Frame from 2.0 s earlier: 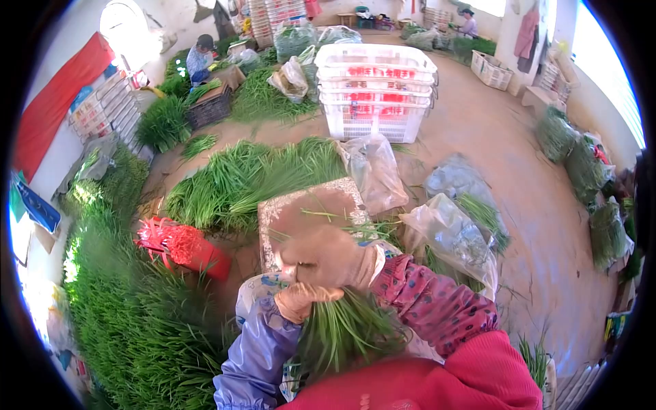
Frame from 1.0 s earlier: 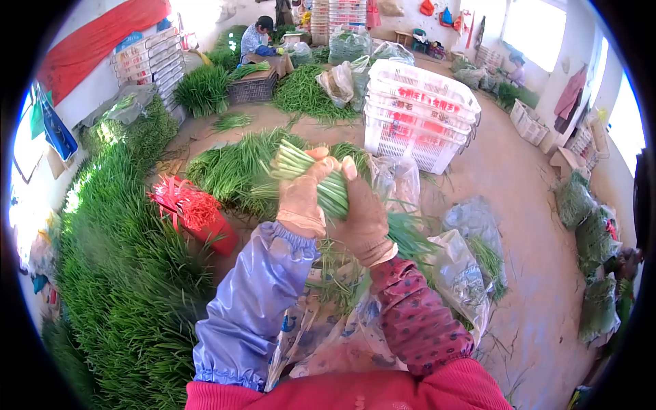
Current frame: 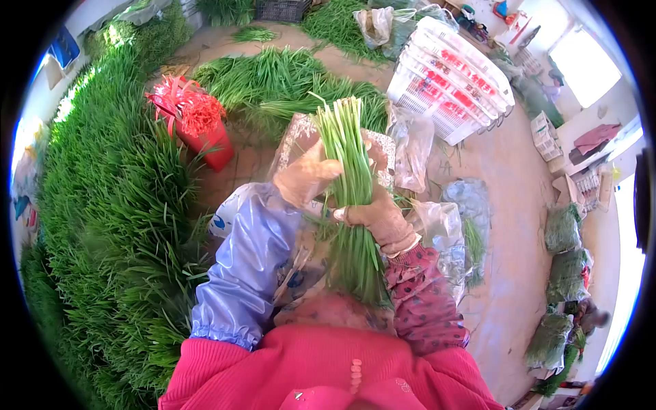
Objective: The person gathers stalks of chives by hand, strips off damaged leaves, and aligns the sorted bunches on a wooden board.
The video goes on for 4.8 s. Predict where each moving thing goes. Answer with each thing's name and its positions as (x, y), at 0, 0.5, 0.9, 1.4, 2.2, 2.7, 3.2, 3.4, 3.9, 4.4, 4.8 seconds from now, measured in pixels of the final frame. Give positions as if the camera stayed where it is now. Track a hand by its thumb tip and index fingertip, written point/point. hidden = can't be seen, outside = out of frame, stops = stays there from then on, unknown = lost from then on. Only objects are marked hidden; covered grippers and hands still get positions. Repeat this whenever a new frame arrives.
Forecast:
bunch of chives: (354, 195) (338, 218) (339, 229) (346, 229) (393, 203) (388, 169) (321, 173) (289, 162) (335, 186) (455, 192) (435, 188)
left hand: (341, 165)/(360, 132) (352, 188)/(353, 153) (357, 198)/(357, 158) (358, 194)/(359, 155) (349, 223)/(348, 168) (389, 146)/(382, 67) (333, 121)/(332, 113) (280, 124)/(287, 116) (209, 185)/(203, 179) (175, 134)/(173, 136) (177, 124)/(178, 128)
right hand: (340, 212)/(336, 188) (389, 146)/(394, 134) (380, 96)/(375, 89) (415, 155)/(419, 154) (391, 151)/(393, 142) (398, 81)/(395, 80) (295, 88)/(296, 73) (280, 190)/(304, 117) (342, 189)/(344, 177) (458, 197)/(460, 182) (432, 189)/(430, 171)

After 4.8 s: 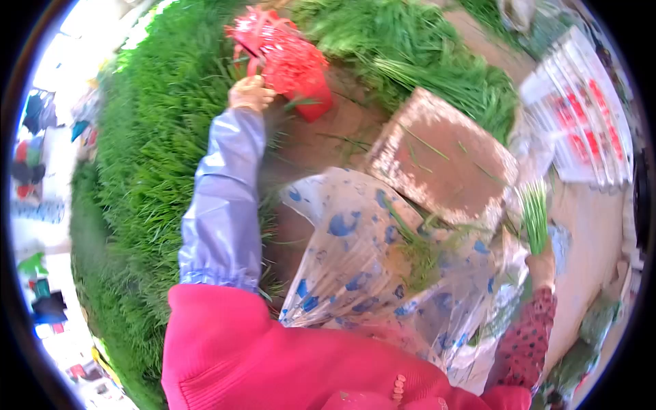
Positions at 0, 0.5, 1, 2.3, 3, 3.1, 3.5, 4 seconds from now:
bunch of chives: (536, 251) (467, 166) (549, 265) (485, 190) (460, 175) (461, 174) (462, 178) (438, 181)
red tie strip: hidden hidden (284, 106) (445, 160) (435, 170) stops
left hand: (260, 73)/(261, 76) (254, 73)/(254, 73) (233, 93)/(245, 89) (418, 158)/(417, 147) (435, 151)/(430, 144) (440, 153)/(437, 149) (375, 82)/(380, 90) (365, 102)/(352, 78)
right hand: (533, 252)/(541, 230) (472, 180)/(478, 166) (540, 267)/(536, 254) (504, 209)/(511, 183) (475, 195)/(474, 173) (476, 194)/(476, 171) (480, 180)/(478, 169) (508, 214)/(515, 196)

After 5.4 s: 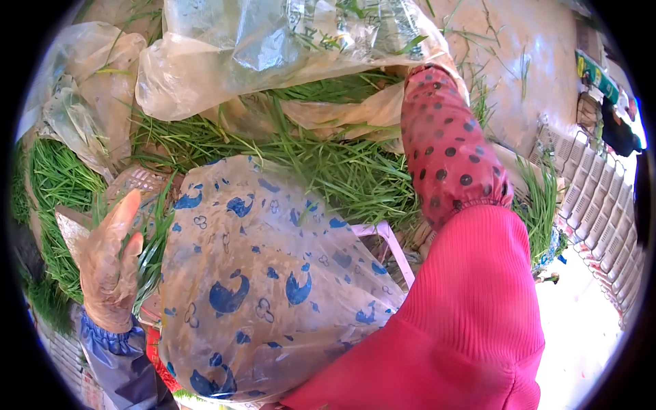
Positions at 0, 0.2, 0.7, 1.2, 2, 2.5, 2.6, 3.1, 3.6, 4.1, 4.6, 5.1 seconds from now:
bunch of chives: hidden hidden (330, 71) (341, 84) (357, 84) (270, 97) (267, 96) (272, 90) (275, 91) (274, 90) (272, 91) (167, 144)
large translucent plastic bag: (297, 51) (294, 60) (298, 48) (311, 57) (304, 49) (289, 55) stops
left hand: (132, 236)/(129, 199) (176, 207)/(191, 162) (300, 130)/(283, 90) (264, 91)/(262, 91) (322, 87)/(296, 72) (265, 64)/(265, 66) (260, 64)/(264, 65) (274, 58)/(284, 63) (287, 71)/(283, 67) (288, 97)/(292, 83) (278, 111)/(276, 109) (146, 361)/(116, 215)
right hand: (379, 67)/(387, 61) (385, 60)/(391, 55) (370, 69)/(375, 66) (428, 71)/(430, 60) (362, 98)/(386, 73) (341, 116)/(350, 101) (375, 125)/(386, 115) (323, 67)/(281, 69) (281, 102)/(293, 83) (270, 116)/(302, 79) (330, 120)/(353, 84) (343, 101)/(366, 72)

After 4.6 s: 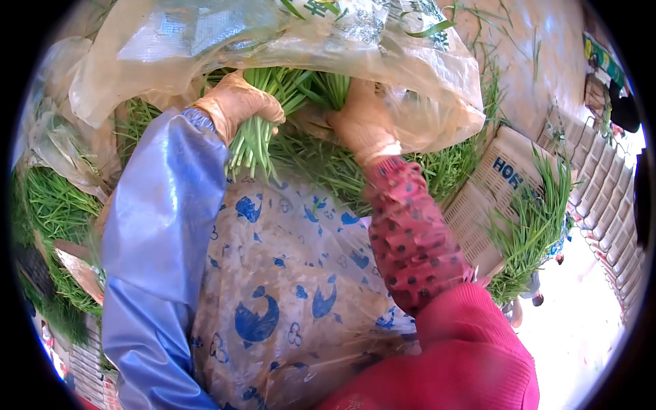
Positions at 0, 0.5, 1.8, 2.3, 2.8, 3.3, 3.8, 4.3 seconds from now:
bunch of chives: (269, 87) (147, 199) outside (171, 400) outside outside outside outside
left hand: (277, 112)/(275, 109) outside/(114, 293) outside (176, 398)/(158, 391) outside outside outside outside
right hand: (337, 114)/(361, 71) (349, 89)/(374, 56) outside outside outside outside outside outside

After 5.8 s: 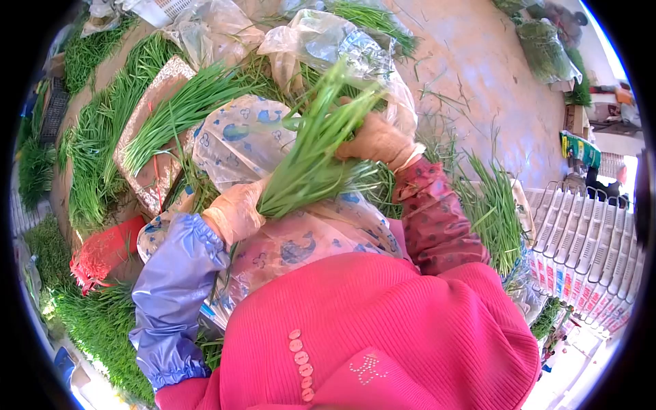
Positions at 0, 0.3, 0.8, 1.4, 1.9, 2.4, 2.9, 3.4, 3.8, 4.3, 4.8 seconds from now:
bunch of chives: (302, 164) (298, 168) (280, 188) (273, 179) (254, 173) (253, 171) (255, 174) (250, 181) (245, 194) (242, 198) (241, 186)
left hand: (269, 208)/(286, 171) (239, 208)/(272, 161) (233, 208)/(280, 161) (236, 194)/(270, 149) (218, 205)/(230, 160) (214, 203)/(227, 166) (210, 207)/(231, 171) (201, 209)/(226, 181) (196, 215)/(220, 193) (197, 221)/(217, 197) (210, 221)/(202, 191)
right hand: (331, 140)/(333, 112) (359, 127)/(361, 117) (440, 142)/(452, 139) (361, 90)/(349, 95) (474, 107)/(479, 117) (358, 141)/(356, 129) (320, 144)/(316, 119) (369, 139)/(374, 129) (334, 137)/(332, 133) (338, 122)/(331, 120) (323, 110)/(315, 106)

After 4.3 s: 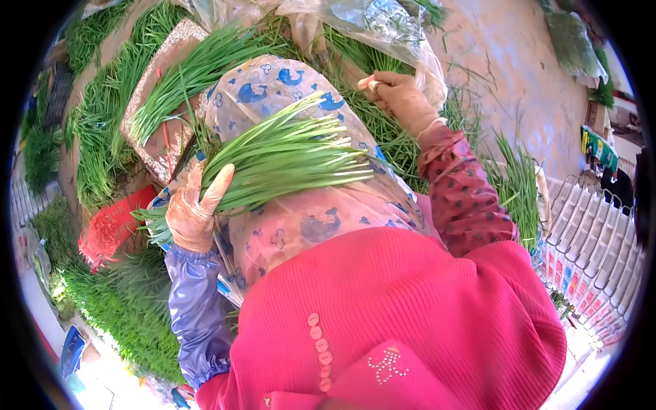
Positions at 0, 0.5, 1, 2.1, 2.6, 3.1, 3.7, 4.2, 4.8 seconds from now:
bunch of chives: (261, 166) (260, 153) (241, 145) (235, 154) (239, 151) (245, 149) (247, 156) (242, 158) (218, 147)
left hand: (210, 193)/(233, 167) (225, 192)/(216, 160) (209, 198)/(195, 162) (228, 224)/(229, 203) (229, 216)/(232, 189) (232, 219)/(235, 190) (230, 222)/(234, 197) (231, 221)/(232, 196) (216, 218)/(211, 178)
right hand: (369, 87)/(361, 84) (353, 72)/(345, 68) (363, 108)/(348, 104) (308, 115)/(286, 86) (304, 95)/(299, 71) (325, 77)/(304, 54) (404, 59)/(380, 49) (377, 129)/(369, 127) (365, 140)/(351, 137)

